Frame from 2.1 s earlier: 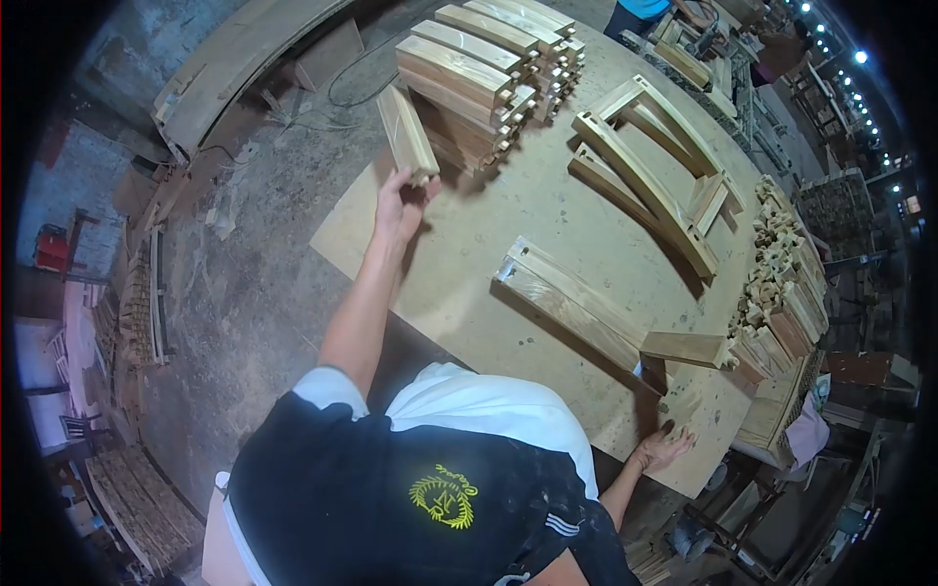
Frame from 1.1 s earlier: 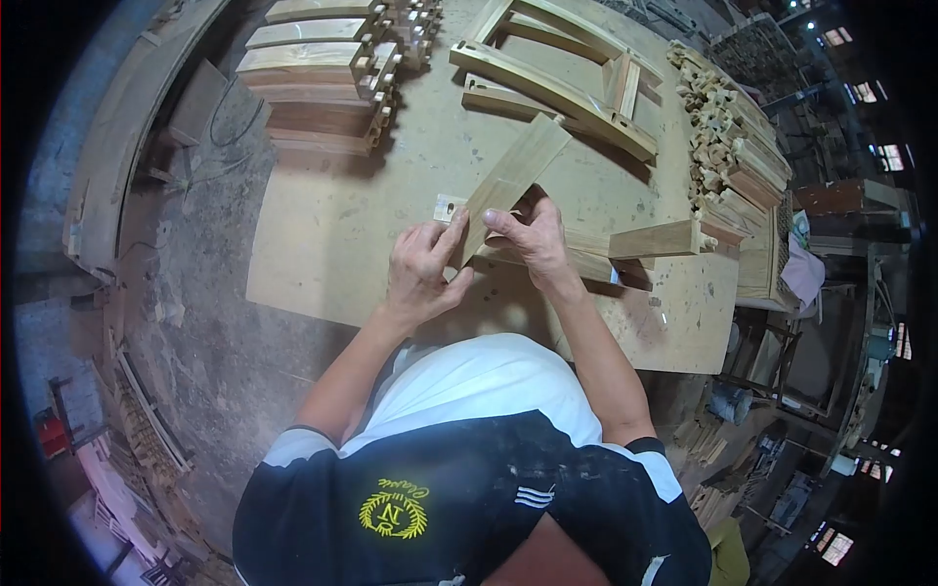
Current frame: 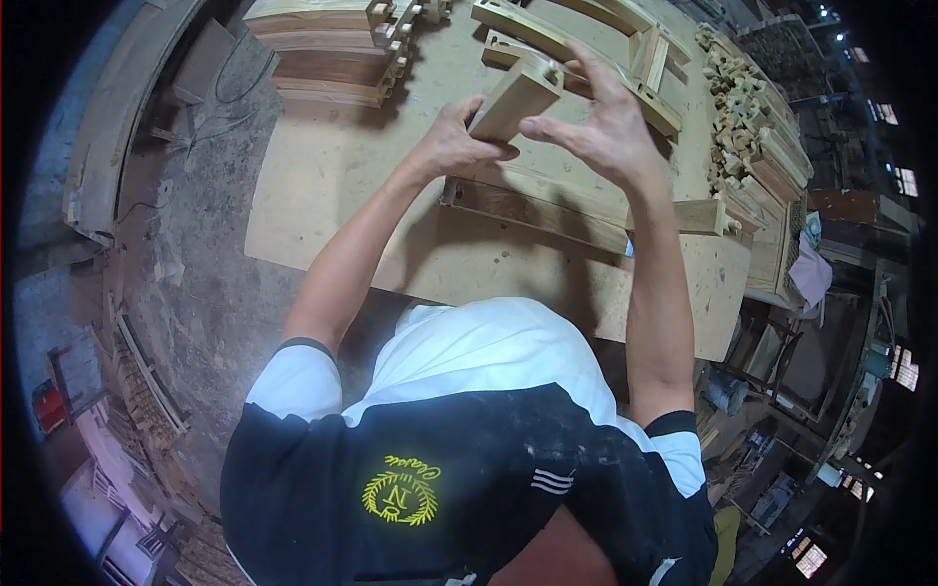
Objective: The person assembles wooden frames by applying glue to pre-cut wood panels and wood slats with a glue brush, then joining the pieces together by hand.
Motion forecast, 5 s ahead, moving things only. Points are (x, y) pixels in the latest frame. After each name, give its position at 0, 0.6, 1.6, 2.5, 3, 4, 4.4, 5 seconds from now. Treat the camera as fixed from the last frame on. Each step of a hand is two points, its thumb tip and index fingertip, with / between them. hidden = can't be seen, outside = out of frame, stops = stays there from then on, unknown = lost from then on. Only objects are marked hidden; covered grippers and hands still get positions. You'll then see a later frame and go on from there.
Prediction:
short wooden slat with tenons: (513, 103) (477, 125) (474, 140) (474, 140) (474, 140) (474, 140) (474, 140) (525, 242)
long curved wooden rail with mortises: (542, 212) (542, 212) (542, 212) (594, 193) (637, 148) (695, 162) (659, 160) (717, 363)
long curved wooden rail with mortises: (548, 190) (548, 190) (548, 190) (548, 190) (548, 190) (548, 190) (548, 190) (602, 214)
short wooden slat with tenons: (692, 217) (692, 217) (692, 217) (692, 217) (692, 217) (692, 217) (692, 217) (714, 301)
left hand: (511, 154)/(507, 117) (426, 106)/(474, 89) (426, 148)/(442, 167) (333, 202)/(427, 90) (434, 91)/(463, 61) (599, 68)/(591, 38) (762, 132)/(746, 49) (687, 388)/(656, 350)
right hand: (531, 118)/(569, 49) (479, 126)/(488, 66) (681, 267)/(689, 263) (767, 318)/(765, 291) (799, 274)/(801, 264) (792, 224)/(792, 215) (794, 232)/(795, 223) (760, 372)/(759, 350)

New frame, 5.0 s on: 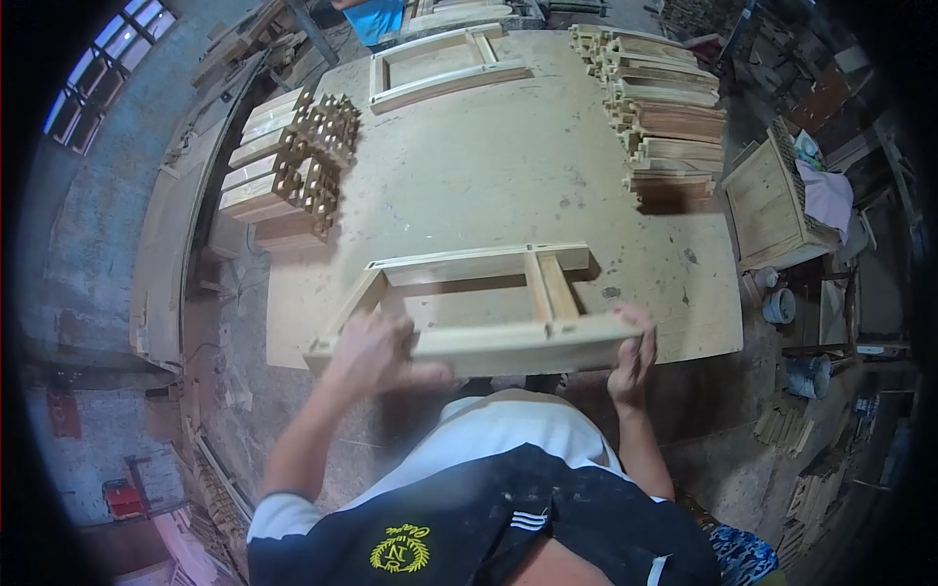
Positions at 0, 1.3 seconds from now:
short wooden slat with tenons: (352, 311) (394, 95)
long curved wooden rail with mortises: (484, 347) (470, 122)
long curved wooden rail with mortises: (476, 264) (464, 62)
short wooden slat with tenons: (550, 289) (512, 79)
left hand: (450, 379)/(396, 351) (535, 251)/(537, 207)
right hand: (630, 339)/(624, 314) (603, 494)/(615, 496)

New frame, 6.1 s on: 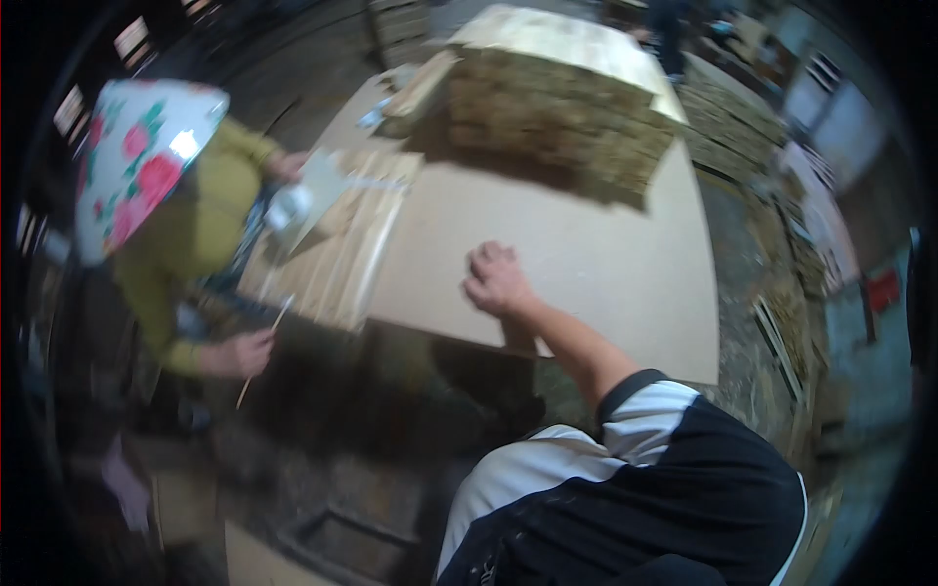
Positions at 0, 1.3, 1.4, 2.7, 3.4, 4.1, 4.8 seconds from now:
left hand: (343, 574)/outside outside stops
right hand: (469, 284)/(475, 264) (451, 312)/(457, 284) stops

